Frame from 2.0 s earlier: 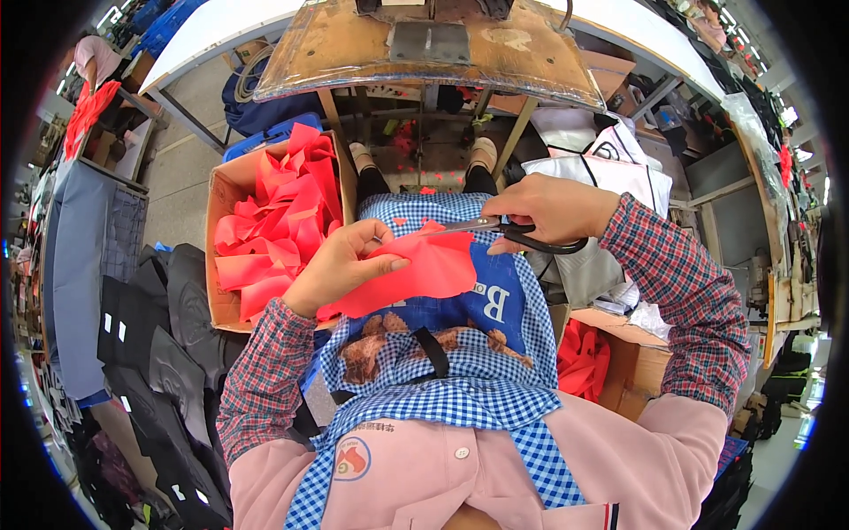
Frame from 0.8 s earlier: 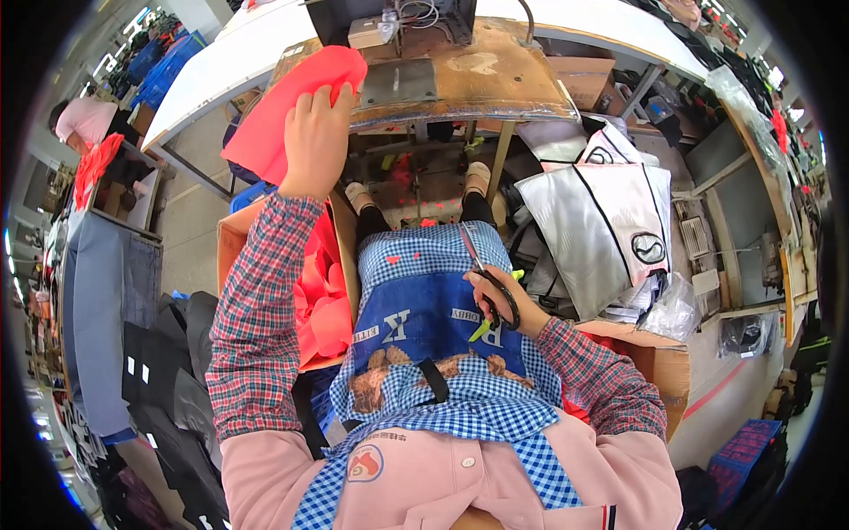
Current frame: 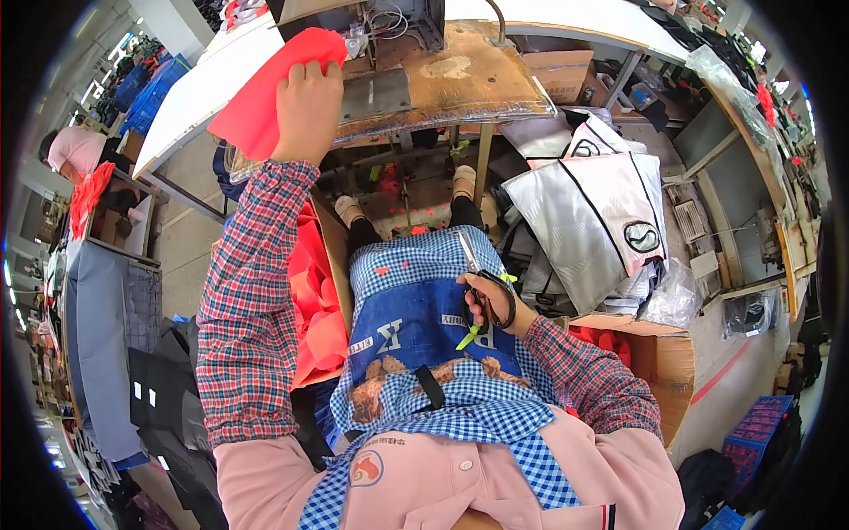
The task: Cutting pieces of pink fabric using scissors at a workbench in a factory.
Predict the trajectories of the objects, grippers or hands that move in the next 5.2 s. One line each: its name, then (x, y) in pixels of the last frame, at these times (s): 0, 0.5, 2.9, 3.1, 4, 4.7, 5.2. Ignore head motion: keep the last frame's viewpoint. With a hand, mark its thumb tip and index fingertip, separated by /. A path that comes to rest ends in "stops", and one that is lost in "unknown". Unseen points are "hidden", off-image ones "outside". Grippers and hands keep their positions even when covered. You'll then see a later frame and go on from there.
black-handled scissors: (483, 281) (482, 282) (492, 287) (494, 284) (450, 283) (422, 288) (459, 271)
pink fabric piece: hidden hidden hidden hidden (280, 274) (389, 339) (372, 321)
left hand: (323, 85)/(326, 66) (323, 96)/(329, 74) (235, 521)/outside unknown
right hand: (471, 276)/(458, 287) (468, 275)/(457, 285) (473, 274)/(463, 282) (480, 273)/(468, 279) (430, 284)/(426, 273) (406, 301)/(390, 300) (436, 278)/(433, 258)

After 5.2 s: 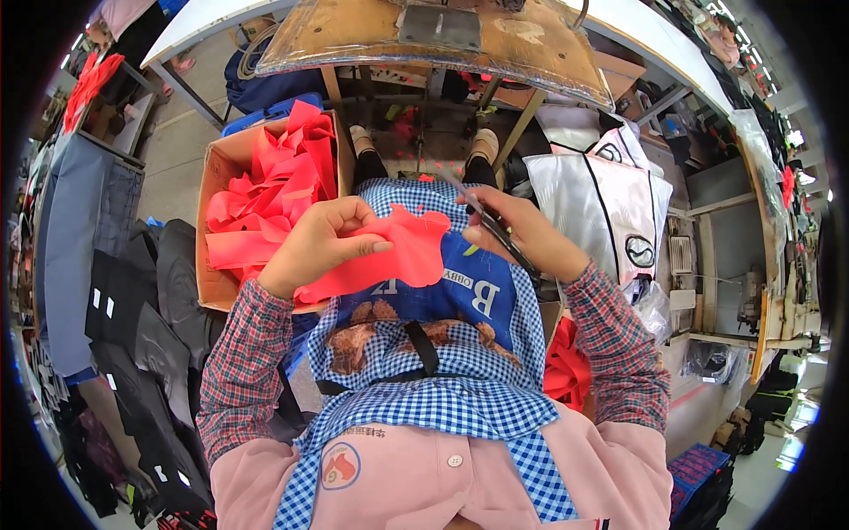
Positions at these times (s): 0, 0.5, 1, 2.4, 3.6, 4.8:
black-handled scissors: (494, 225) (486, 231) (489, 240) (588, 210) (584, 216) (550, 191)
pink fabric piece: (385, 256) (391, 256) (395, 263) (480, 56) (473, 31) (464, 48)
left hand: (385, 244)/(372, 235) (392, 246)/(380, 234) (396, 258)/(385, 254) (475, 24)/(480, 23) outside (451, 10)/(456, 10)
right hand: (470, 226)/(465, 205) (474, 264)/(466, 216) (479, 267)/(475, 231) (582, 193)/(565, 200) (578, 198)/(562, 205) (536, 176)/(531, 186)

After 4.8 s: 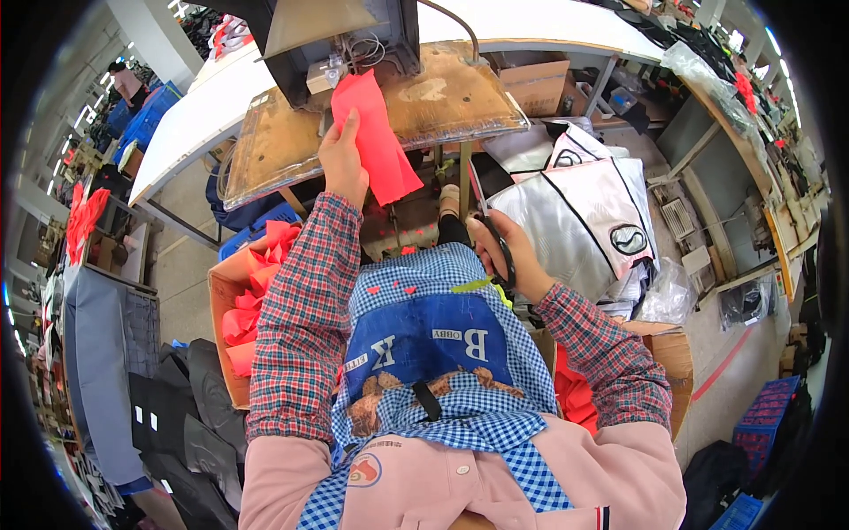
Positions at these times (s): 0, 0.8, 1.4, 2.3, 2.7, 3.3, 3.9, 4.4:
black-handled scissors: (491, 232) (623, 323) (602, 315) (537, 298) (492, 303) (492, 298) (496, 293) (481, 303)
pink fabric piece: (375, 136) (576, 301) hidden hidden hidden hidden hidden hidden
left hand: (351, 109)/(357, 106) (354, 464)/(357, 467) (371, 469)/(372, 472) (389, 478)/(381, 463) (364, 470)/(360, 461) (329, 434)/(334, 438) (283, 343)/(281, 338) (358, 446)/(357, 437)
right hand: (471, 224)/(474, 234) (602, 339)/(596, 301) (592, 322)/(600, 304) (524, 307)/(526, 287) (477, 312)/(479, 287) (477, 308)/(478, 286) (484, 300)/(482, 278) (466, 313)/(467, 289)

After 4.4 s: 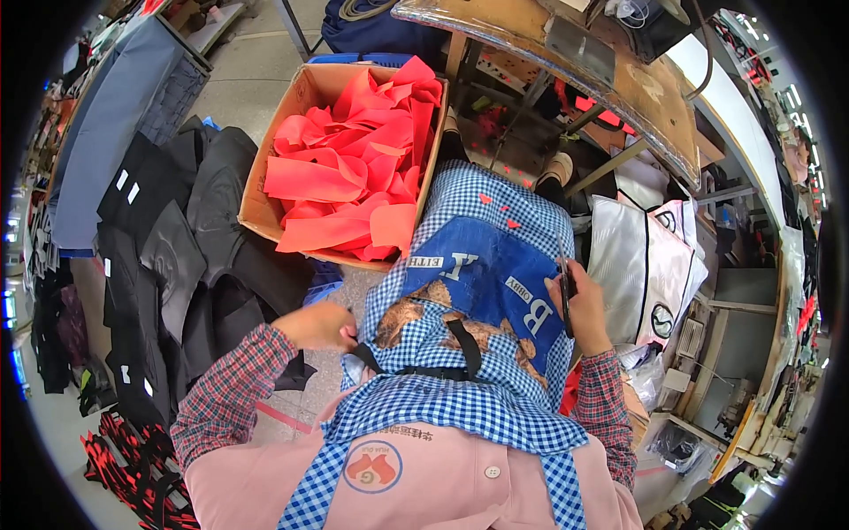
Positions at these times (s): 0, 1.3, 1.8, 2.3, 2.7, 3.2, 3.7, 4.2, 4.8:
black-handled scissors: (566, 285) (572, 279) (568, 246) (553, 232) (580, 231) (595, 243) (592, 241) (593, 246) (600, 246)
pink fabric piece: hidden (311, 172) (371, 152) (468, 209) (493, 226) (487, 237) (487, 236) (493, 238) (496, 237)
left hand: (351, 338)/(351, 327) (327, 184)/(330, 172) (363, 135)/(358, 143) (496, 246)/(503, 210) (478, 223)/(481, 210) (477, 225)/(478, 219) (476, 223)/(478, 215) (478, 224)/(483, 214) (480, 224)/(486, 214)
right hand: (548, 283)/(562, 263) (555, 278)/(568, 260) (547, 242)/(559, 210) (529, 221)/(521, 209) (572, 213)/(555, 208) (583, 258)/(588, 218) (579, 263)/(583, 215) (578, 268)/(576, 225) (583, 267)/(594, 245)

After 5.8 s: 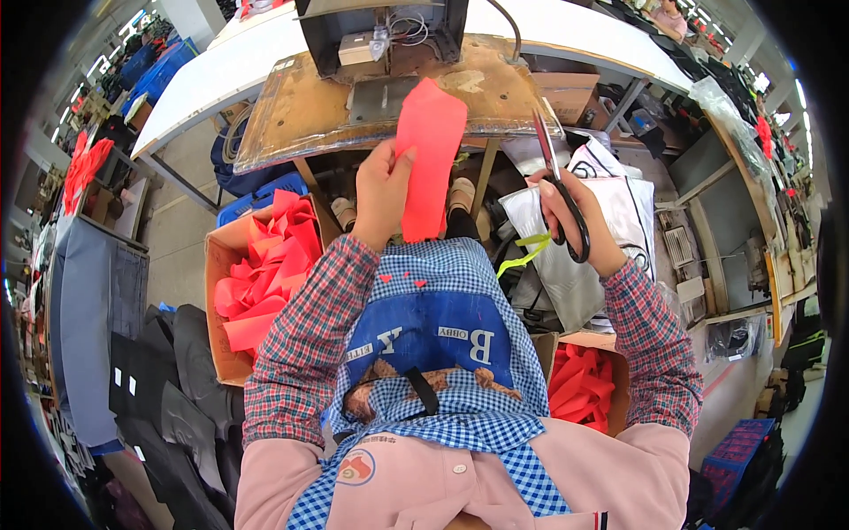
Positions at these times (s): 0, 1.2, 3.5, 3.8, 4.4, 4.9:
black-handled scissors: (558, 195) (569, 217) (489, 290) (444, 267) (458, 265) (483, 262)
pink fabric piece: (427, 156) (411, 107) hidden hidden hidden hidden
pink fabric piece: hidden hidden (275, 294) (359, 311) (398, 290) (402, 290)
left hand: (411, 150)/(414, 145) (393, 89)/(398, 86) (267, 298)/(267, 286) (347, 301)/(357, 284) (416, 309)/(412, 276) (382, 287)/(388, 275)
right hand: (539, 188)/(531, 186) (559, 206)/(547, 208) (470, 283)/(465, 281) (414, 283)/(411, 258) (431, 274)/(426, 263) (465, 258)/(459, 251)

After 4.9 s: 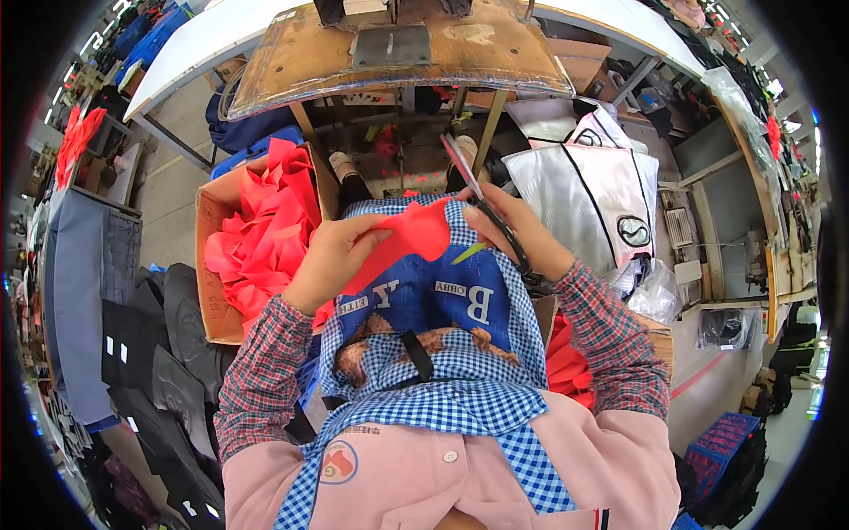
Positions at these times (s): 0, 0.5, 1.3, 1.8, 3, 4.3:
black-handled scissors: (488, 212) (494, 225) (496, 229) (501, 227) (588, 158) (492, 282)
pink fabric piece: (401, 238) (400, 255) (409, 256) (407, 254) (427, 60) (565, 101)
left hand: (379, 235)/(386, 222) (385, 245)/(394, 232) (394, 247)/(403, 233) (394, 244)/(402, 231) (401, 38)/(406, 35) (556, 67)/(564, 67)
right hand: (469, 206)/(463, 200) (490, 249)/(479, 205) (486, 254)/(489, 224) (491, 254)/(498, 225) (567, 153)/(567, 146) (479, 296)/(482, 273)

